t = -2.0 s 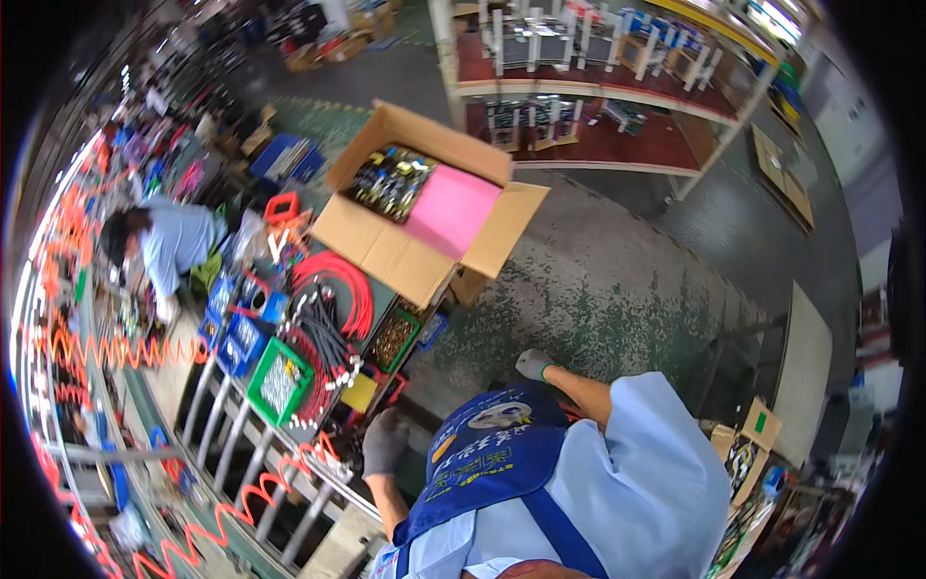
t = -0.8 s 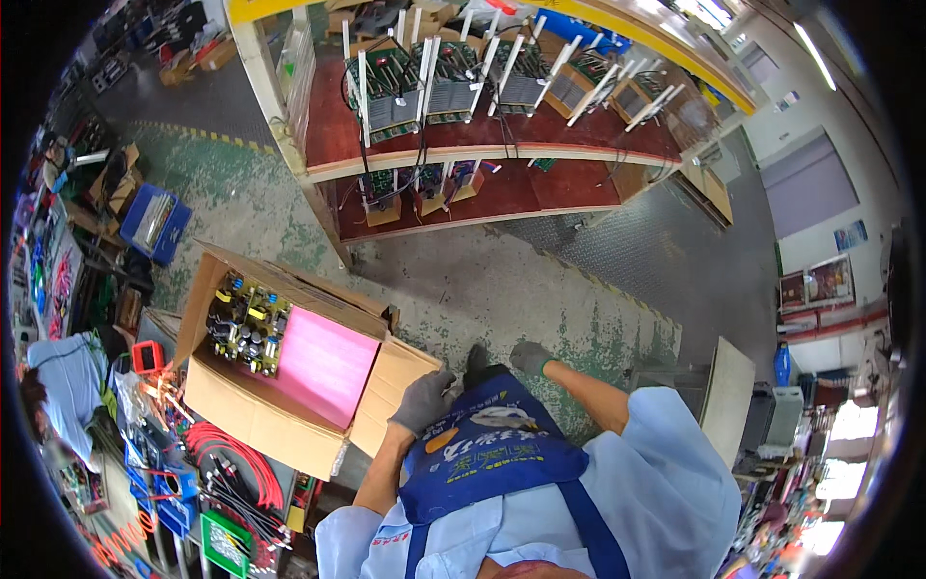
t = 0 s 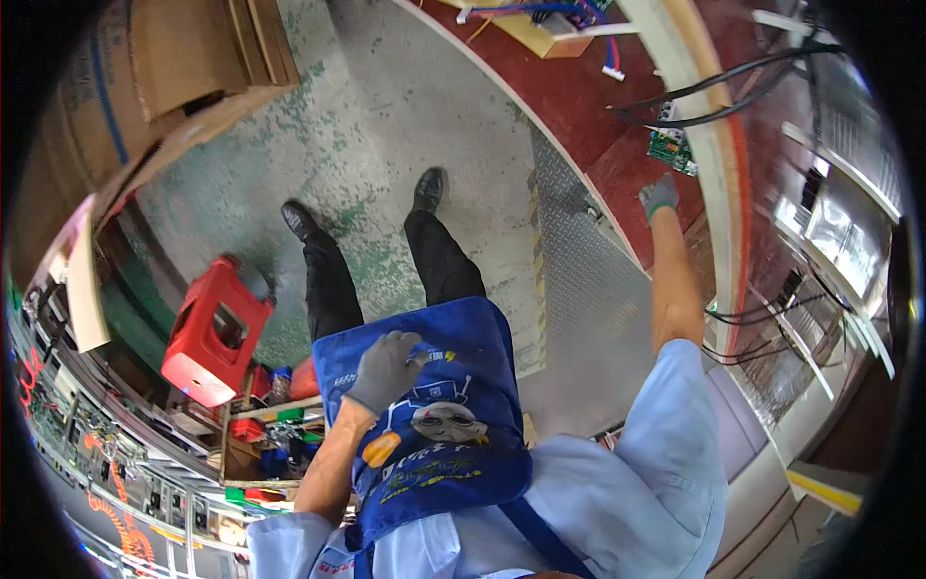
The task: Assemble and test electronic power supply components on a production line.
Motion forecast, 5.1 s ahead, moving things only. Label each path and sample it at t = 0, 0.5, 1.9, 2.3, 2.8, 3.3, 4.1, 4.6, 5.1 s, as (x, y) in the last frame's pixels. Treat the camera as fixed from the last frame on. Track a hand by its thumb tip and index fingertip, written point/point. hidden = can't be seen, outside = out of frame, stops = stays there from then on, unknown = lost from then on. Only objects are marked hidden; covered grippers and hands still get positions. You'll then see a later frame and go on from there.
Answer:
green circuit board module with heatsinks, white posts and orange plate: (671, 142) (674, 126) (651, 158) (638, 188) (270, 332) (128, 497) (106, 542) (106, 502) (93, 451)
left hand: (424, 356)/(415, 341) (414, 347)/(404, 335) (419, 344)/(408, 333) (398, 357)/(387, 344) (296, 367)/(279, 347) (155, 394)/(145, 391) (98, 458)/(115, 479) (106, 502)/(111, 507) (97, 450)/(99, 457)
right hand: (671, 174)/(657, 175) (678, 154)/(671, 159) (695, 174)/(694, 183) (674, 189)/(665, 187) (372, 278)/(378, 289) (121, 466)/(129, 468) unknown

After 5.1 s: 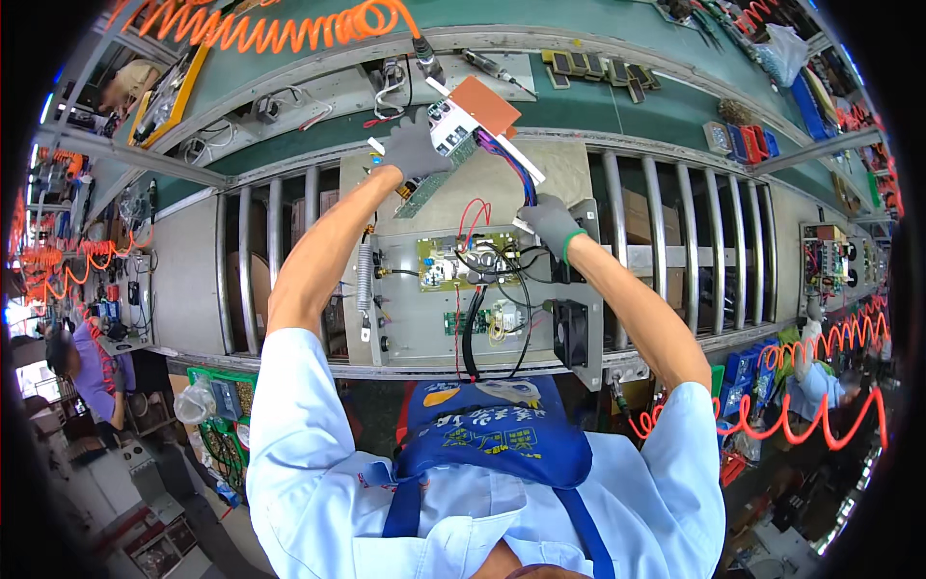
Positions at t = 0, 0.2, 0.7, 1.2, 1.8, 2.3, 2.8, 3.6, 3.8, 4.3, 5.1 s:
green circuit board module with heatsinks, white posts and orange plate: (450, 140) (454, 150) (468, 155) (458, 160) stops
left hand: (446, 165)/(419, 112) (454, 173)/(439, 123) (469, 174)/(469, 133) (481, 247)/(477, 244) (542, 275)/(541, 267) (502, 269)/(503, 251) (490, 279)/(492, 260) stops
right hand: (523, 210)/(521, 209) (512, 222)/(503, 212) (497, 217)/(489, 211) (506, 164)/(509, 167) (488, 217)/(485, 218) (475, 210)/(492, 215) (504, 241)/(502, 240) (501, 247)/(501, 247) (502, 248)/(502, 246) (499, 248)/(495, 236) (498, 250)/(488, 240)

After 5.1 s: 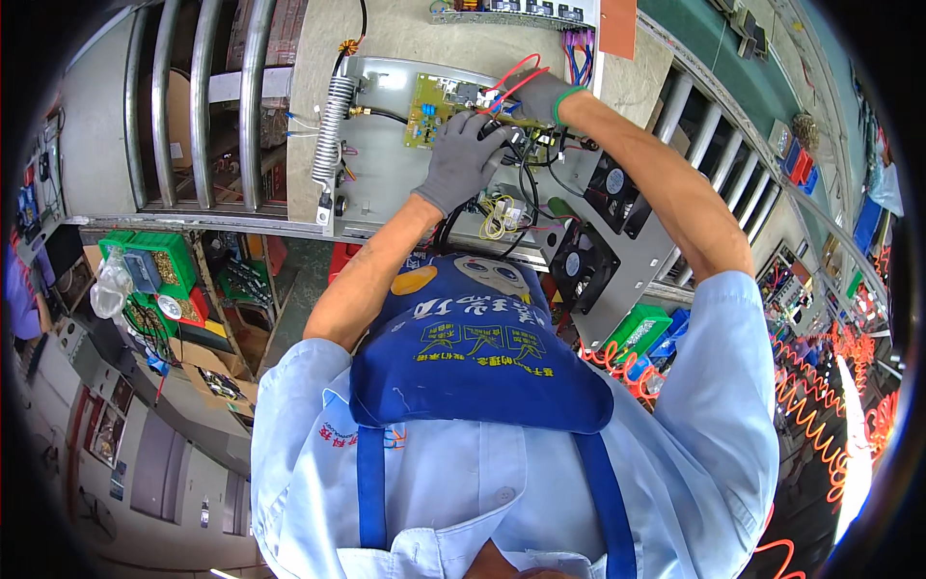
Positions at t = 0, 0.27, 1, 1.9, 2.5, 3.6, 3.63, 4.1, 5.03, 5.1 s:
left hand: (502, 154)/(511, 132) (501, 153)/(510, 132) (498, 154)/(512, 130) (499, 154)/(510, 131) (510, 146)/(501, 112) (529, 133)/(525, 109) (530, 132)/(526, 109) (523, 94)/(508, 94) (510, 153)/(512, 123) (507, 158)/(513, 128)
right hand: (518, 112)/(509, 94) (516, 113)/(509, 97) (555, 85)/(554, 80) (565, 88)/(563, 81) (555, 78)/(562, 76) (532, 62)/(541, 57) (528, 60)/(540, 56) (545, 79)/(549, 79) (533, 97)/(526, 93) (530, 98)/(524, 95)

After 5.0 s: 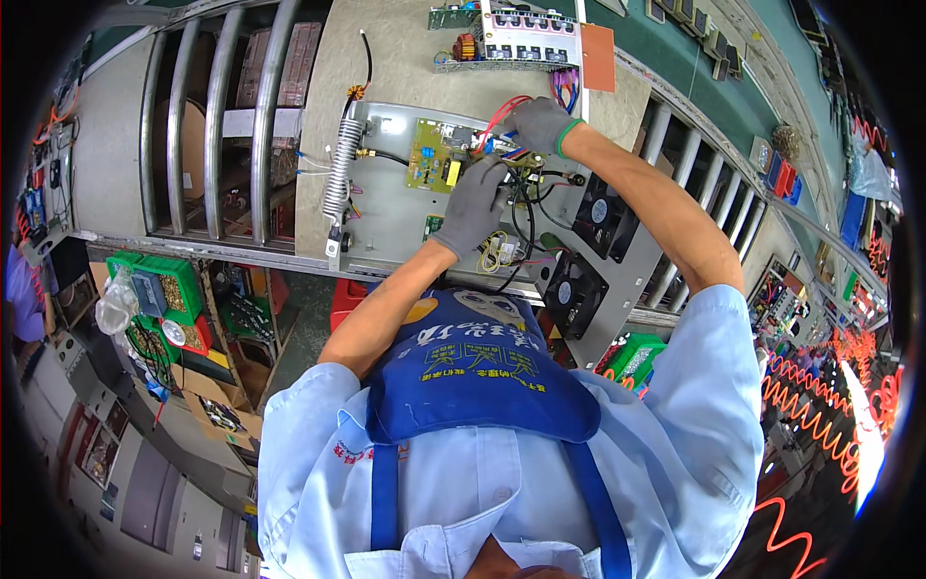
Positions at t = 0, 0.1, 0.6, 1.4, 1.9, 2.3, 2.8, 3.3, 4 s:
grey metal power supply chassis with two fans and wiring: (485, 203) (485, 203) (485, 203) (485, 203) (485, 203) (485, 203) (458, 177) (453, 170) (475, 203)
left hand: (503, 192)/(503, 163) (500, 196)/(504, 168) (499, 203)/(506, 177) (498, 205)/(506, 178) (493, 205)/(504, 177) (427, 237)/(421, 212) (341, 237)/(334, 223) (306, 235)/(299, 231) (489, 67)/(515, 2)
right hand: (522, 138)/(516, 135) (520, 140)/(515, 137) (517, 142)/(508, 138) (511, 148)/(503, 141) (506, 146)/(501, 137) (526, 300)/(529, 267) (523, 277)/(528, 272) (553, 271)/(565, 254) (619, 259)/(622, 240)

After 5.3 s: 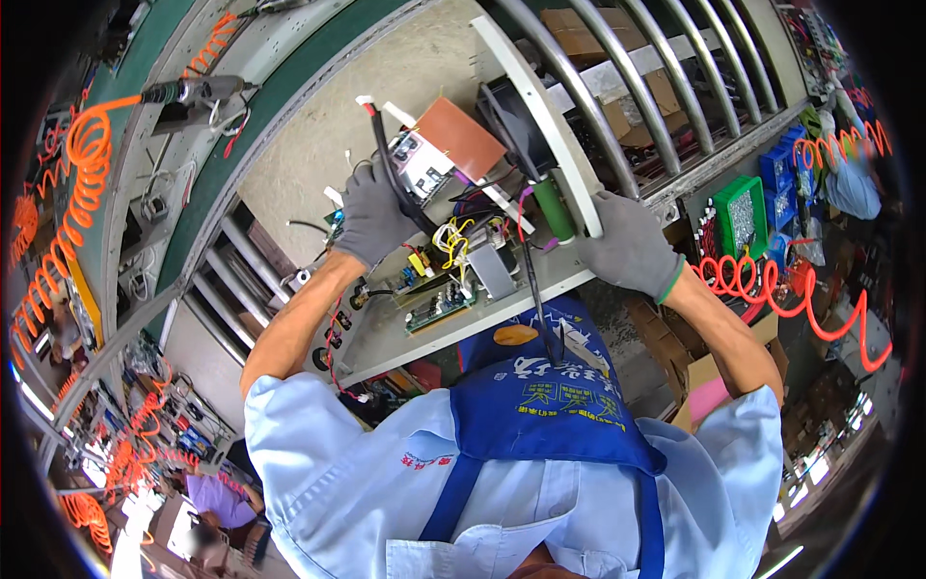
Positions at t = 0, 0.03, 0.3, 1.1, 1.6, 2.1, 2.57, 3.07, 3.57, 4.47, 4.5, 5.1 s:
green circuit board module with heatsinks, white posts and orange plate: (420, 166) (421, 167) (420, 168) (411, 166) (424, 167) (437, 163) (424, 145) (414, 158) (443, 182) (432, 187) stops
grey metal power supply chassis with two fans and wiring: (463, 275) (466, 276) (472, 275) (463, 283) (463, 281) (460, 283) (456, 250) stops
left hand: (425, 213)/(391, 162) (428, 216)/(393, 165) (422, 206)/(385, 156) (411, 206)/(380, 152) (422, 211)/(393, 156) (424, 193)/(405, 146) (418, 177)/(404, 136) (371, 198)/(393, 160) (408, 249)/(412, 197) (350, 172)/(344, 173) (349, 160)/(345, 160) (343, 142)/(328, 145)
right hand: (584, 237)/(585, 217) (586, 237)/(585, 216) (595, 228)/(587, 185) (588, 230)/(572, 182) (584, 228)/(571, 183) (583, 229)/(569, 185) (535, 203)/(541, 172) (657, 300)/(652, 290) (686, 275)/(681, 267) (645, 309)/(640, 305) stops

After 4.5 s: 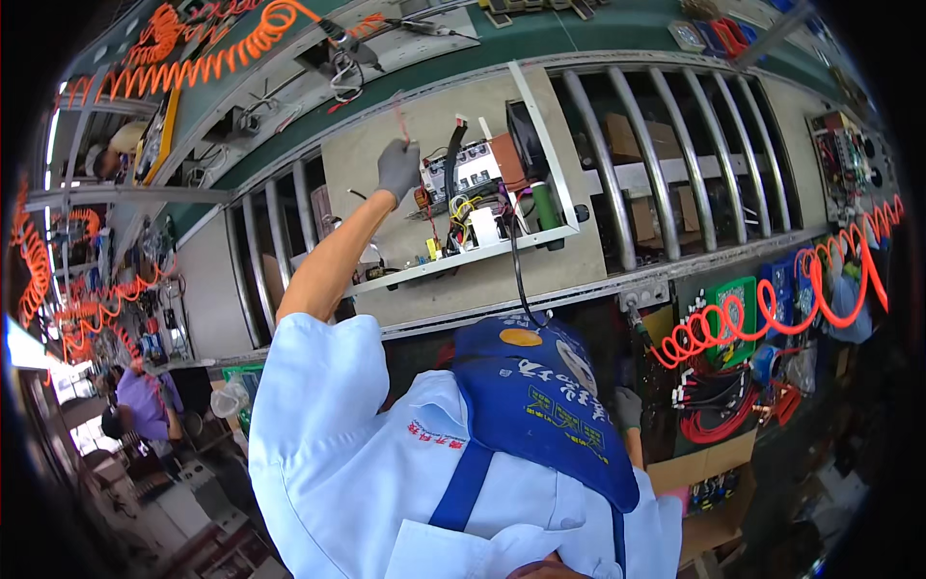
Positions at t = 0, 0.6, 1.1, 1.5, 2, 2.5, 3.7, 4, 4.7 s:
handful of small silver screws: hidden hidden hidden hidden (734, 307) (747, 336) (487, 275) stops
silver pneumatic screwdriver with orange coiled hose: (637, 329) (637, 329) (637, 329) (637, 329) (637, 329) (637, 329) (632, 331) (622, 325) (578, 350)
left hand: (418, 152)/(414, 153) (418, 142)/(407, 141) (410, 138)/(404, 128) (406, 294)/(400, 278) (579, 358)/(582, 350) (620, 347)/(620, 347) (486, 280)/(489, 270) (478, 271)/(479, 264) (492, 277)/(496, 274)
right hand: (616, 394)/(612, 390) (620, 394)/(616, 392) (719, 333)/(724, 325) (717, 299)/(728, 284) (734, 302)/(732, 297) (743, 341)/(740, 331) (622, 317)/(628, 323) (612, 340)/(617, 339) (580, 391)/(592, 379)

